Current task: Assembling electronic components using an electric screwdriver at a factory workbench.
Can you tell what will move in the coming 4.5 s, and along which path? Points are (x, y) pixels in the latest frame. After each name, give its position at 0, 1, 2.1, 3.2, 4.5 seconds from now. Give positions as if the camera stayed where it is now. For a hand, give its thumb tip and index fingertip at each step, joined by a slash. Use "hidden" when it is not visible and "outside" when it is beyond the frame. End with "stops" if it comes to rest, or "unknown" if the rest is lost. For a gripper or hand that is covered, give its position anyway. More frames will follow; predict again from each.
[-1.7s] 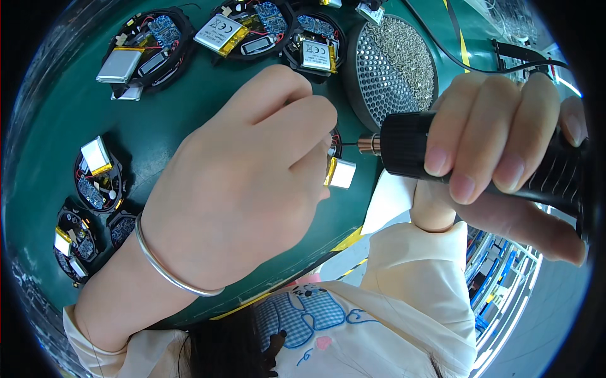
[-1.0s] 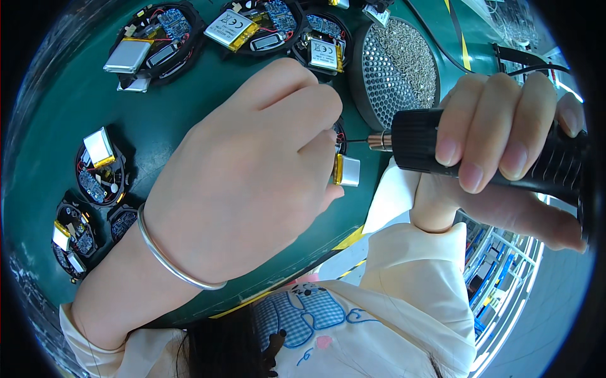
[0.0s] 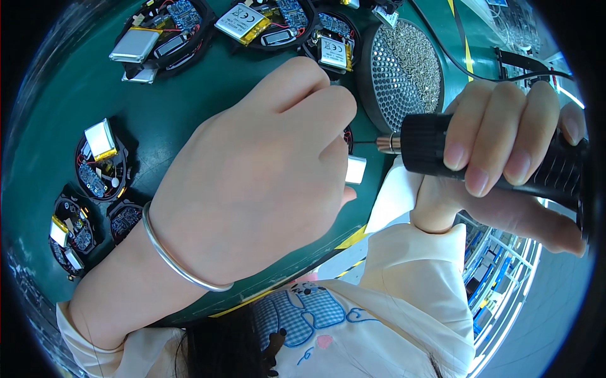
black electric screwdriver: (483, 151) (476, 162) (456, 215) (508, 112) (493, 152)
round black electronic assembly with battery: (346, 149) (345, 179) (344, 196) (336, 138) (345, 134)
left hand: (312, 200)/(329, 150) (303, 184)/(317, 159) (301, 222)/(311, 176) (306, 181)/(338, 143) (300, 176)/(336, 128)
right hand: (560, 273)/(572, 147) (571, 260)/(567, 154) (504, 356)/(539, 293) unknown

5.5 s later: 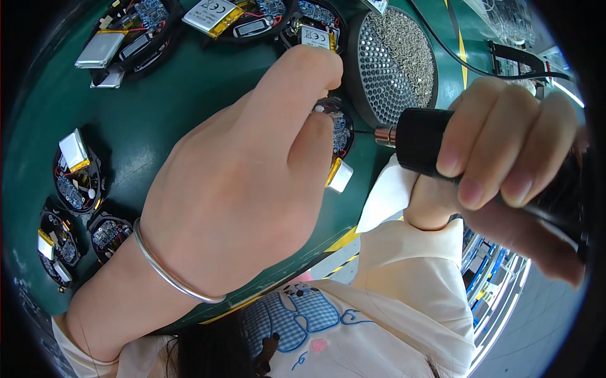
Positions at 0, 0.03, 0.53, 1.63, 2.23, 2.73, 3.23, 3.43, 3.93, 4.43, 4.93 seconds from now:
black electric screwdriver: (478, 159) (477, 162) (492, 127) (482, 148) (487, 145) (491, 149) (487, 145) (487, 140) (480, 122) (483, 119) (518, 104)
round black electronic assembly with battery: (333, 132) (333, 133) (331, 130) (323, 128) (323, 128) (323, 128) (323, 128) (323, 128) (335, 128) (339, 121) outside
left hand: (287, 178)/(322, 125) (287, 176)/(325, 123) (284, 169)/(319, 125) (310, 166)/(324, 157) (314, 163)/(326, 159) (311, 161)/(324, 151) (307, 164)/(327, 149) (306, 165)/(317, 131) (307, 156)/(332, 120) (300, 153)/(337, 107) (204, 33)/outside

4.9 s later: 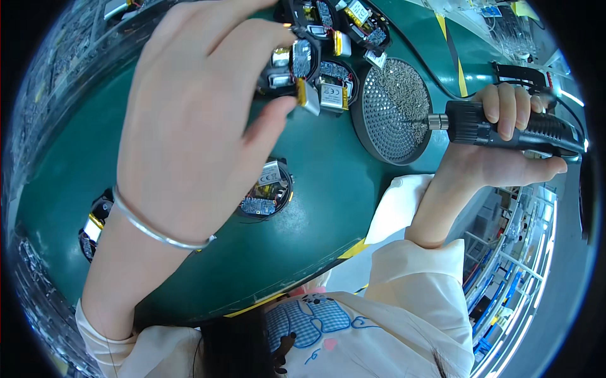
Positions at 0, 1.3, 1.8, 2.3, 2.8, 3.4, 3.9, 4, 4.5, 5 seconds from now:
black electric screwdriver: (502, 127) (477, 172) (476, 175) (480, 169) (460, 183) (447, 183) (459, 178) (478, 153) (480, 127) (487, 137)
round black electronic assembly with battery: (264, 191) (264, 191) (278, 185) (330, 160) (346, 161) (347, 162) (347, 159) (342, 160) stops
left hand: (261, 90)/(297, 47) (311, 202)/(326, 191) (274, 224)/(278, 177) (306, 206)/(339, 157) (322, 199)/(344, 161) (325, 199)/(339, 165) (325, 194)/(346, 163) (325, 196)/(345, 166) (318, 195)/(342, 158) (317, 193)/(342, 154)
right hand: (560, 181)/(548, 114) (561, 213)/(536, 134) (561, 235)/(543, 151) (557, 241)/(548, 150) (525, 293)/(530, 168) (510, 306)/(538, 192) (527, 284)/(526, 165) (553, 250)/(537, 138) (553, 222)/(538, 118) (558, 233)/(553, 133)

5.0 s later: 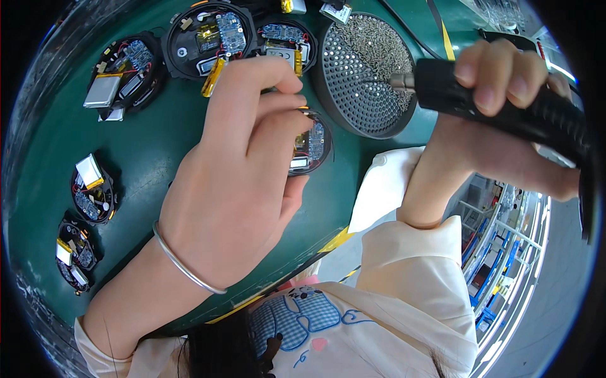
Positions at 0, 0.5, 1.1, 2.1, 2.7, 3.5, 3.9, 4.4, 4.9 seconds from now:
black electric screwdriver: (488, 99) (459, 123) (450, 152) (452, 135) (478, 93) (459, 150) (462, 144) (471, 160) (466, 142)
round black electronic assembly with battery: (303, 142) (305, 142) (311, 138) (310, 137) (305, 142) (307, 141) (308, 140) (304, 127) (303, 124)
left hand: (282, 181)/(304, 131) (284, 182)/(302, 141) (285, 175)/(309, 133) (285, 172)/(306, 132) (290, 182)/(312, 140) (294, 181)/(310, 135) (296, 181)/(312, 135) (309, 171)/(317, 146) (301, 172)/(343, 105)

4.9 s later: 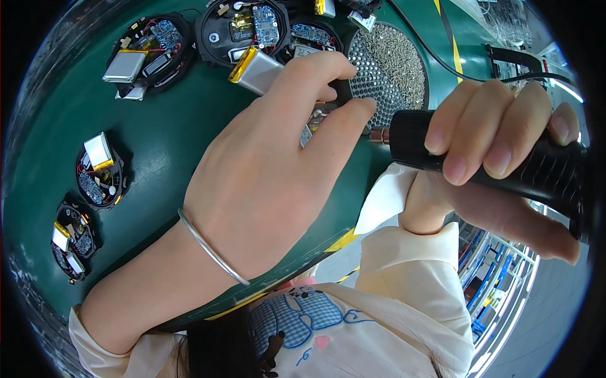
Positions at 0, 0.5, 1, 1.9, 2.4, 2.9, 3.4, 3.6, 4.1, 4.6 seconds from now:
black electric screwdriver: (478, 151) (478, 177) (524, 129) hidden hidden hidden hidden hidden hidden hidden
round black electronic assembly with battery: (319, 123) (313, 118) (352, 144) hidden hidden hidden hidden hidden hidden hidden
stack of round black electronic assemblies: (150, 53) (150, 53) (150, 53) (174, 42) (241, 77) (219, 161) (163, 156) (188, 131) (240, 55) hidden
left hand: (313, 171)/(362, 107) (319, 166)/(355, 100) (337, 178)/(382, 80) (164, 95)/(208, 15) (231, 128)/(281, 85) (191, 202)/(247, 158) (148, 189)/(201, 146) (179, 137)/(234, 65) (226, 80)/(283, 6) unknown

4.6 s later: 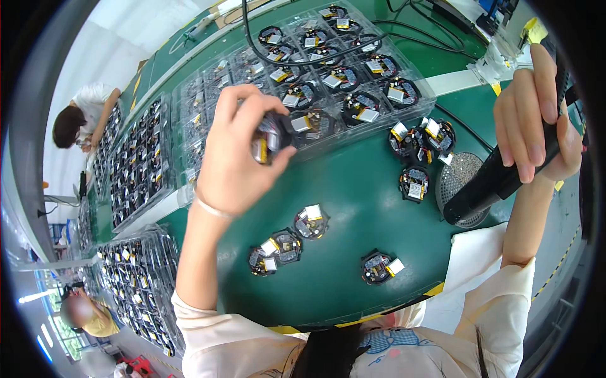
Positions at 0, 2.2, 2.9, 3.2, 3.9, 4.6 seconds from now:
black electric screwdriver: (497, 175) (528, 167) (533, 180) (537, 188) (546, 182) (551, 179)
stack of round black electronic assemblies: (270, 137) (249, 87) hidden hidden hidden hidden
round black electronic assembly with battery: (407, 143) (407, 143) (407, 143) (404, 146) (405, 154) (416, 192)
round black electronic assembly with battery: (414, 184) (414, 184) (414, 184) (414, 184) (414, 184) (424, 208)
left hand: (285, 153)/(283, 117) (259, 97)/(257, 77) (285, 94)/(289, 65) (402, 164)/(404, 152) (385, 172)/(417, 148) (400, 212)/(430, 193)
right hand: (561, 129)/(546, 106) (557, 156)/(541, 120) (546, 248)/(556, 213) (547, 248)/(557, 212) (542, 242)/(556, 211) (538, 240)/(553, 204)

